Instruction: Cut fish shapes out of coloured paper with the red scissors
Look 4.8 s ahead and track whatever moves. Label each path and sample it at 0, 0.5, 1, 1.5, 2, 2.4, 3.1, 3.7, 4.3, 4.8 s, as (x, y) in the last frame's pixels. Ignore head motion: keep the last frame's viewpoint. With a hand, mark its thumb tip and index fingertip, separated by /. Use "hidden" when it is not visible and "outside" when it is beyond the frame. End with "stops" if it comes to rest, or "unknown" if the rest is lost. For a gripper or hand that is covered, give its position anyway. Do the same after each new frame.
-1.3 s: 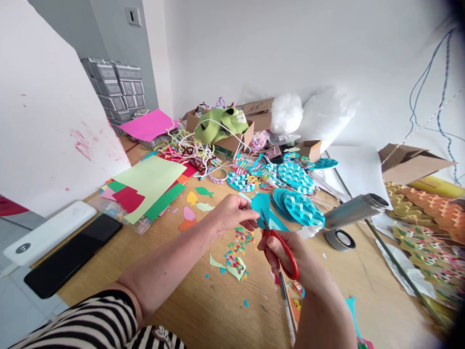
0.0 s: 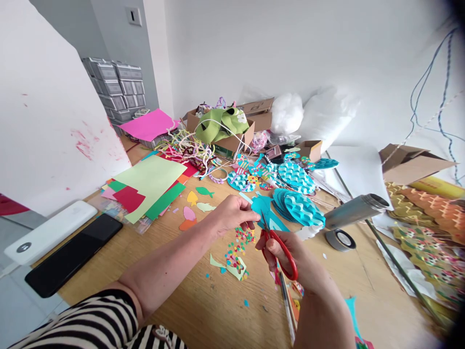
left hand: (261, 218)/(255, 223) (262, 217)/(255, 222) (263, 217)/(255, 222) (264, 208)/(255, 212) (261, 209)/(255, 207) (263, 218)/(258, 207) (264, 220)/(261, 209) (263, 220)/(260, 210) (263, 221)/(260, 209) (262, 217)/(260, 209)
right hand: (266, 240)/(266, 258) (266, 239)/(263, 254) (266, 238)/(263, 254) (264, 241)/(267, 261) (270, 236)/(261, 252) (273, 237)/(258, 251) (270, 238)/(257, 251) (269, 240)/(266, 259) stops

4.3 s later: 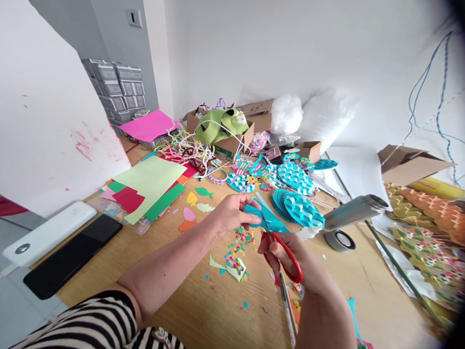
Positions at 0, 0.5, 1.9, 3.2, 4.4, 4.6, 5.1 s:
red scissors: (278, 248) (277, 248) (277, 248) (278, 248) (284, 258) (286, 259) (285, 253)
right hand: (269, 242)/(265, 260) (270, 240)/(264, 257) (271, 242)/(266, 260) (269, 243)/(266, 258) (273, 250)/(260, 258) (274, 250)/(262, 258) (275, 245)/(263, 256)

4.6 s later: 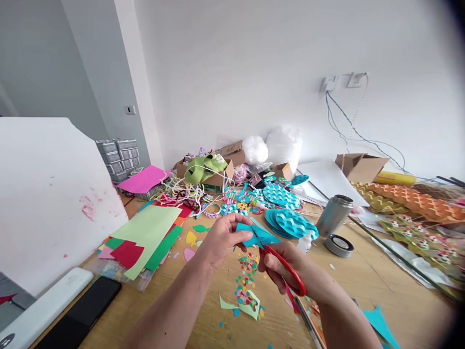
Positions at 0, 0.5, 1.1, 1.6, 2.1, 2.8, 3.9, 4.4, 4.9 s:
red scissors: (277, 263) (277, 259) (275, 260) (274, 259) (273, 261) (274, 261) (273, 260) (273, 261) (269, 258)

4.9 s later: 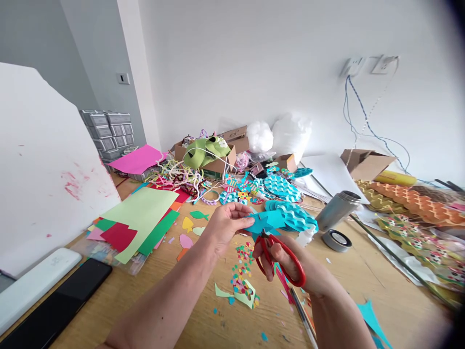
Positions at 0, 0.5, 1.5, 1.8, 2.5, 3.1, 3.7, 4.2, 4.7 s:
left hand: (259, 221)/(251, 213) (261, 222)/(257, 222) (261, 224)/(256, 226) (262, 223)/(255, 223) (259, 225)/(256, 230) stops

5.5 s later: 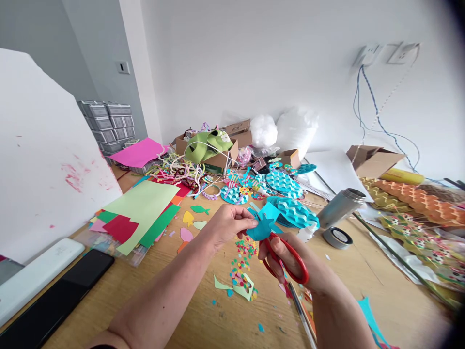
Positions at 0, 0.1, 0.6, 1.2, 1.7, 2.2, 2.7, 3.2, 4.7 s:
left hand: (261, 223)/(254, 226) (262, 223)/(255, 226) (262, 224)/(254, 227) (261, 223)/(254, 226) (264, 225)/(255, 227) (263, 226)/(255, 225) (269, 228)/(259, 227) (262, 224)/(255, 223) (254, 211)/(248, 210)

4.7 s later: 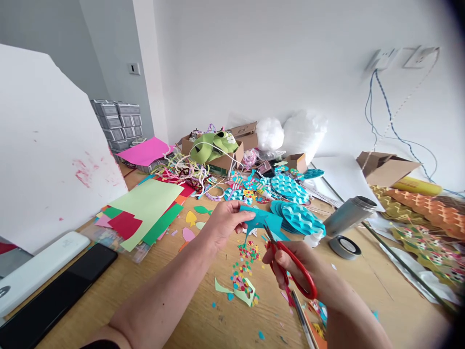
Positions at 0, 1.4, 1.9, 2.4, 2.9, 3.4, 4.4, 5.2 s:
turquoise paper piece: (262, 220) (261, 228) (259, 229) (260, 230) (260, 230) stops
left hand: (258, 214)/(252, 213) (264, 225)/(259, 228) (263, 229)/(258, 233) (263, 232)/(259, 236) (266, 229)/(260, 233) (268, 229)/(259, 230) (268, 232)/(261, 234) (268, 230)/(258, 233)

